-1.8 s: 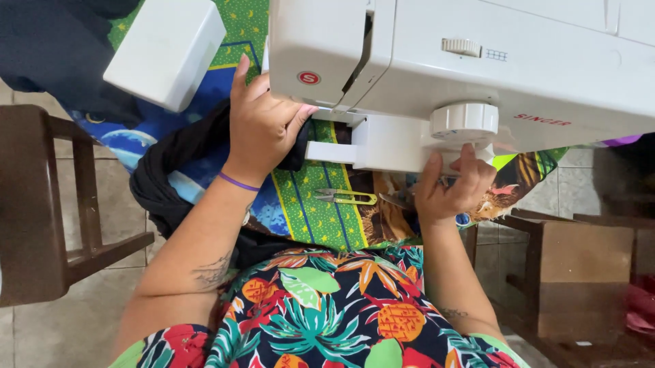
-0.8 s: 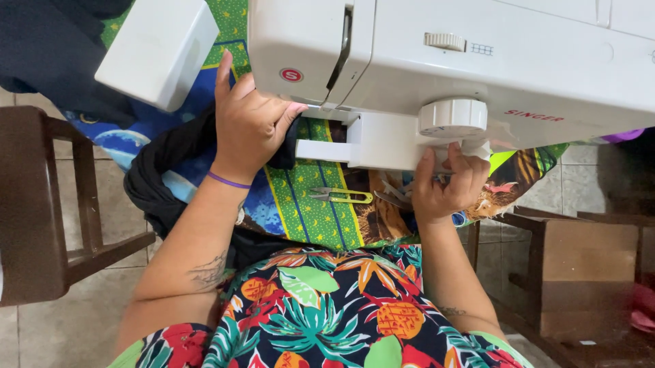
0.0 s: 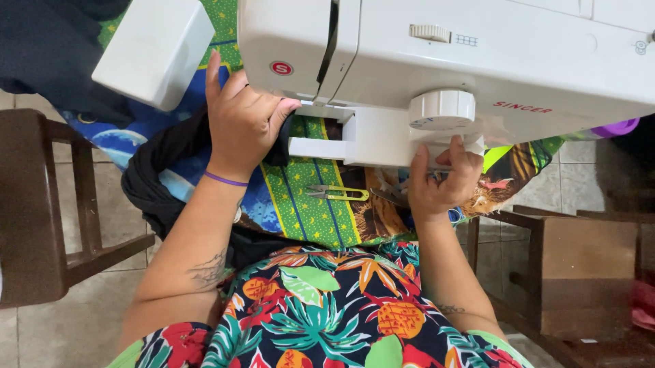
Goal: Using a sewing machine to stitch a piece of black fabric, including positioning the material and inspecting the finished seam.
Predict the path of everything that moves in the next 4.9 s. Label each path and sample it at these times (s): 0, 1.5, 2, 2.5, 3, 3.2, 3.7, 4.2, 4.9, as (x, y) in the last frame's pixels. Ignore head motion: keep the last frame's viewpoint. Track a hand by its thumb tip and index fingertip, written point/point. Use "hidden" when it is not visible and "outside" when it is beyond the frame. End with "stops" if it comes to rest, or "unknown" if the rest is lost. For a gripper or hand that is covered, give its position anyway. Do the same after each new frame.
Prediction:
left hand: (299, 96)/(276, 105) (313, 103)/(296, 94) (288, 91)/(285, 67) (286, 84)/(293, 64) (284, 89)/(294, 69) (282, 91)/(284, 92) (281, 87)/(276, 94) (282, 81)/(284, 82) (273, 72)/(284, 80)
right hand: (428, 147)/(456, 141) (357, 92)/(365, 83) (314, 149)/(320, 128) (301, 139)/(295, 130) (301, 150)/(303, 159) (299, 151)/(302, 158) (299, 148)/(302, 154) (300, 145)/(304, 149) (300, 141)/(302, 142)

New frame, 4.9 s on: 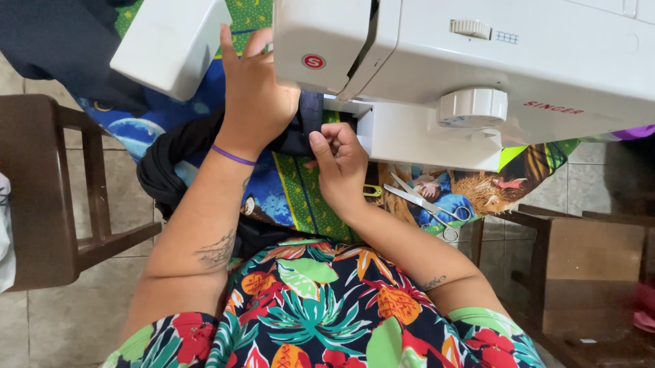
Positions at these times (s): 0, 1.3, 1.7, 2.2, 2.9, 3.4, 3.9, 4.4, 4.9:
black fabric garment: (199, 134) (206, 131) (201, 133) (201, 134) (203, 134) (203, 133) (203, 134) (204, 138) (254, 131)
left hand: (292, 66)/(302, 74) (306, 94)/(303, 111) (297, 83)/(297, 92) (295, 83)/(307, 70) (309, 71)/(302, 44) (320, 70)/(304, 37) (321, 72)/(304, 40) (297, 75)/(283, 33) (256, 156)/(232, 138)
right hand: (316, 136)/(317, 137) (314, 122)/(310, 124) (311, 119)/(310, 127) (312, 121)/(315, 133) (314, 115)/(314, 126) (317, 114)/(317, 113) (314, 115)/(313, 116) (301, 132)/(303, 130) (294, 167)/(292, 160)

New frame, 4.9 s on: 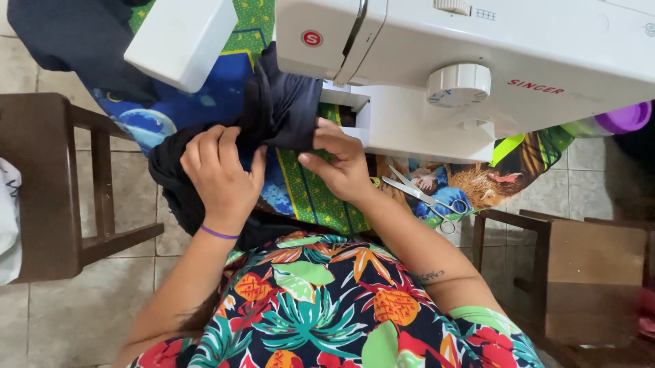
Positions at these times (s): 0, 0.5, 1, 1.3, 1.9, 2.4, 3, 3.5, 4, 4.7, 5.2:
black fabric garment: (258, 121) (251, 116) (240, 128) (248, 130) (227, 136) (253, 134) (224, 132) stops
left hand: (260, 146)/(237, 127) (170, 104)/(170, 100) (283, 148)/(287, 145) (319, 159)/(313, 154) (287, 139)/(284, 125) (224, 118)/(217, 108) (313, 104)/(315, 84) (309, 96)/(310, 89) (309, 94)/(307, 92) (304, 82)/(305, 89) (308, 80)/(299, 91)
right hand: (296, 154)/(294, 147) (340, 141)/(333, 142) (311, 160)/(320, 158) (319, 178)/(324, 173) (330, 157)/(320, 156) (315, 159)/(318, 159) (308, 161)/(311, 164) (309, 162)/(312, 162) (309, 160)/(313, 160) (309, 153)/(312, 153) (313, 147)/(315, 147)

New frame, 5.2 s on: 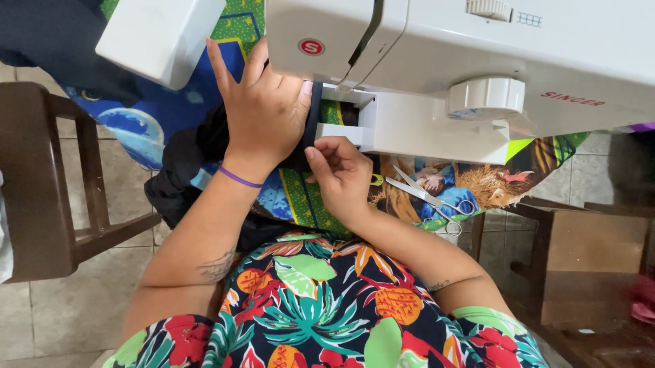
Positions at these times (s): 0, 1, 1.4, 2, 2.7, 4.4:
black fabric garment: (209, 137) (205, 140) (204, 140) (201, 138) (196, 133) (193, 132)
left hand: (305, 77)/(296, 88) (297, 73)/(289, 37) (299, 70)/(296, 30) (301, 58)/(298, 21) (335, 67)/outside (287, 13)/(284, 17)
right hand: (311, 151)/(314, 150) (318, 140)/(321, 133) (320, 137)/(325, 128) (321, 129)/(328, 121) (320, 115)/(331, 115) (321, 98)/(333, 108)

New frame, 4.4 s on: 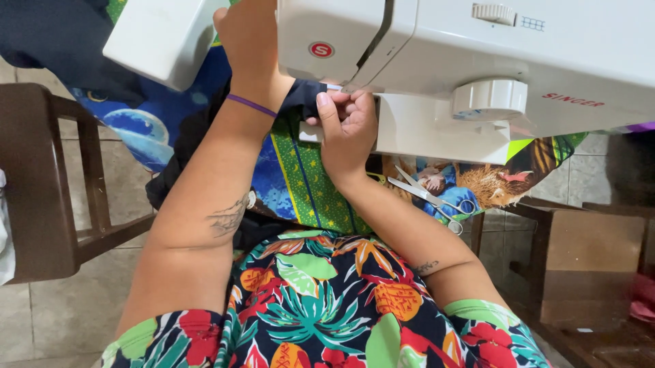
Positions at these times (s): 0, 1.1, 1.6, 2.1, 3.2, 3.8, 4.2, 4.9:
black fabric garment: (196, 130) (249, 122) (244, 119) (214, 131) (212, 128) (211, 128) (209, 128) (205, 128)
left hand: (289, 13)/(287, 17) (200, 125)/(200, 122) (178, 100)/(179, 106) (302, 114)/(318, 97) (310, 96)/(316, 79) (310, 87)/(306, 84) (309, 77)/(302, 85) (298, 65)/(306, 26)
right hand: (323, 97)/(335, 107) (314, 133)/(314, 137) (320, 149)/(316, 155) (319, 161)/(310, 170) (317, 160)/(321, 175) (316, 157)/(312, 163) (316, 152)/(315, 161) (311, 145)/(316, 158)

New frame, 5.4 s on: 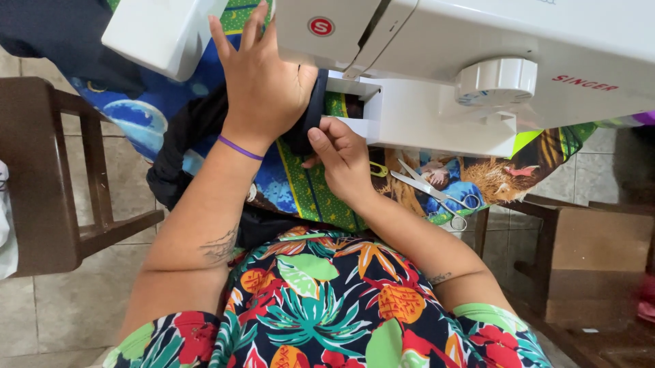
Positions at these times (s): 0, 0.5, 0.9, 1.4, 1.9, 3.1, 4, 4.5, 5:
black fabric garment: (205, 119) (204, 119) (203, 118) (201, 117) (200, 113) (196, 116) (241, 119) (276, 114) (219, 118)
left hand: (303, 60)/(297, 5) (305, 57)/(300, 3) (322, 43)/outside (323, 35)/outside (310, 30)/outside (277, 15)/outside (197, 92)/(198, 90) (245, 117)/(264, 92) (316, 97)/(320, 71)
right hand: (313, 131)/(314, 145) (319, 127)/(317, 137) (317, 122)/(316, 130) (319, 112)/(314, 117) (323, 101)/(318, 107) (315, 99)/(312, 104) (310, 166)/(318, 179) (320, 157)/(321, 171) (315, 163)/(323, 180)

